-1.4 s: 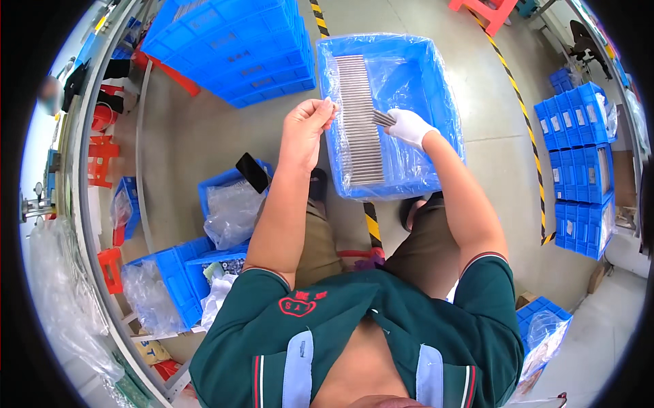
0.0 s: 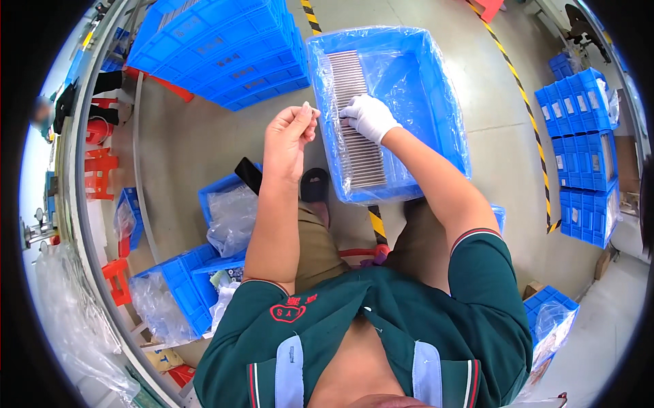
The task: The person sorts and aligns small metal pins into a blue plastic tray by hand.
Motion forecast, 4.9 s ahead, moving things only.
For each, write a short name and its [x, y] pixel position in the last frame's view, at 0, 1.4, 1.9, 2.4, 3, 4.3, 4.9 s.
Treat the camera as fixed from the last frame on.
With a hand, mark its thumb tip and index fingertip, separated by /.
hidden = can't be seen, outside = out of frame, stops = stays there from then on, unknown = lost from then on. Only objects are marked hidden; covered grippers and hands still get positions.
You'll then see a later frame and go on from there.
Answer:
bunch of metal pins: hidden hidden hidden hidden hidden [462, 242] [470, 111]
left hand: [305, 106]/[315, 113] [321, 100]/[328, 108] [327, 98]/[332, 105] [360, 148]/[357, 153] [342, 152]/[338, 157] [359, 153]/[353, 154] [335, 96]/[344, 108]
right hand: [347, 120]/[344, 117] [377, 98]/[352, 108] [454, 85]/[432, 84] [497, 265]/[492, 265] [464, 241]/[464, 243] [471, 244]/[470, 245] [462, 112]/[455, 123]

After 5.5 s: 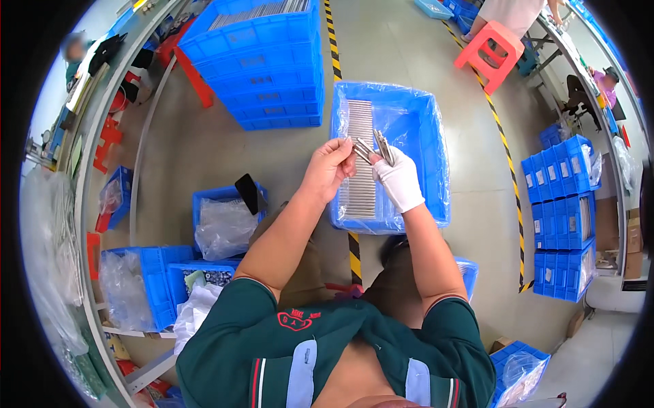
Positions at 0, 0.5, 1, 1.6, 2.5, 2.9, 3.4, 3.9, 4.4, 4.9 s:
bunch of metal pins: [376, 152] [369, 155] [368, 159] [364, 162] [365, 165] [360, 174] [355, 178] [354, 177] [353, 182] [349, 190]
left hand: [349, 140]/[350, 151] [352, 153]/[350, 159] [346, 152]/[345, 157] [339, 146]/[337, 154] [336, 146]/[336, 151] [344, 156]/[343, 160] [342, 155]/[344, 159] [342, 157]/[342, 161] [349, 165]/[348, 166] [347, 167]/[346, 167]
right hand: [372, 157]/[372, 159] [367, 160]/[369, 158] [363, 164]/[363, 166] [360, 163]/[361, 166] [362, 165]/[363, 173] [359, 171]/[356, 185] [354, 175]/[352, 192] [351, 175]/[351, 185] [352, 176]/[348, 195] [346, 183]/[347, 200]

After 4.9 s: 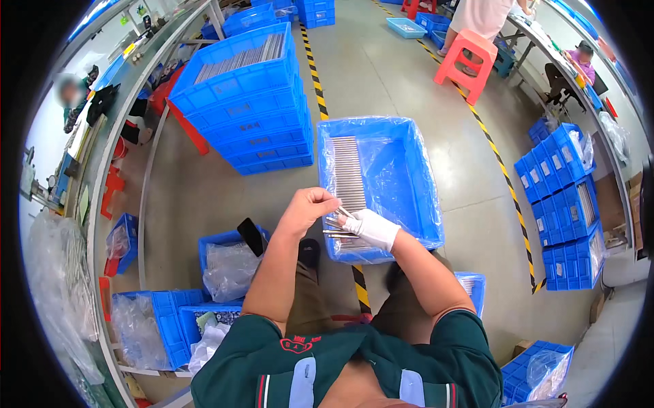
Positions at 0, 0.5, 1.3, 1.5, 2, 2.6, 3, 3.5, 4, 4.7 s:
bunch of metal pins: [342, 223] [347, 223] [367, 188] [361, 205] [350, 205] [359, 200] [377, 184] [368, 188] stops
left hand: [337, 202]/[337, 203] [345, 204]/[344, 205] [349, 184]/[362, 184] [356, 191]/[367, 189] [337, 179]/[339, 184] [326, 171]/[331, 179] [340, 178]/[347, 189] [343, 183]/[348, 191] [339, 186]/[347, 189] [346, 191]/[352, 193]
right hand: [338, 217]/[342, 233] [341, 220]/[347, 227] [354, 186]/[354, 187] [367, 171]/[363, 178] [357, 194]/[351, 200] [358, 200]/[353, 214] [373, 186]/[370, 197] [366, 193]/[367, 191] stops

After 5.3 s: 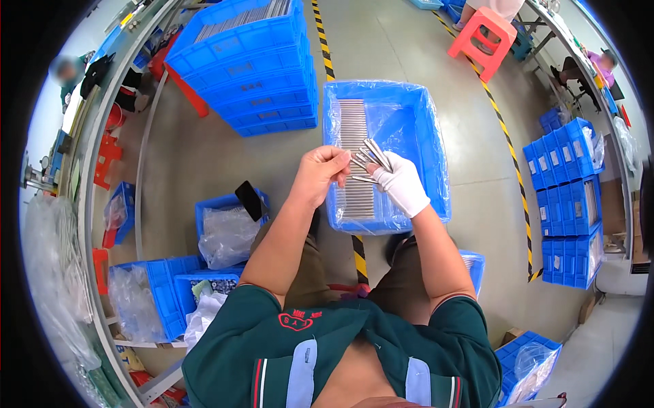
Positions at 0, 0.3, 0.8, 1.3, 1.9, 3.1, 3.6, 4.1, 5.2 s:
bunch of metal pins: [370, 161] [369, 163] [365, 164] [364, 165] [360, 171] [360, 178] [356, 184] [351, 193] [379, 164]
left hand: [346, 153]/[349, 158] [349, 162]/[350, 164] [347, 159]/[348, 161] [346, 158]/[347, 161] [351, 164]/[351, 167] [340, 159]/[343, 158] [343, 164]/[344, 165] [339, 160]/[342, 161] [324, 139]/[331, 144]
right hand: [370, 165]/[371, 165] [368, 167]/[368, 164] [364, 171]/[366, 167] [363, 172]/[368, 170] [360, 178]/[362, 175] [360, 176]/[358, 188] [354, 177]/[356, 193] [347, 188]/[347, 201] [380, 172]/[383, 174]

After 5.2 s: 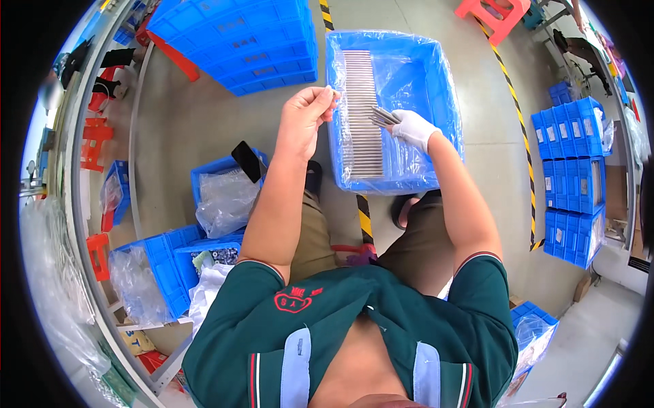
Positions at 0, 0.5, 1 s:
bunch of metal pins: [386, 118] [365, 101] [356, 104]
right hand: [388, 128]/[390, 129] [369, 110]/[371, 103] [353, 107]/[353, 98]

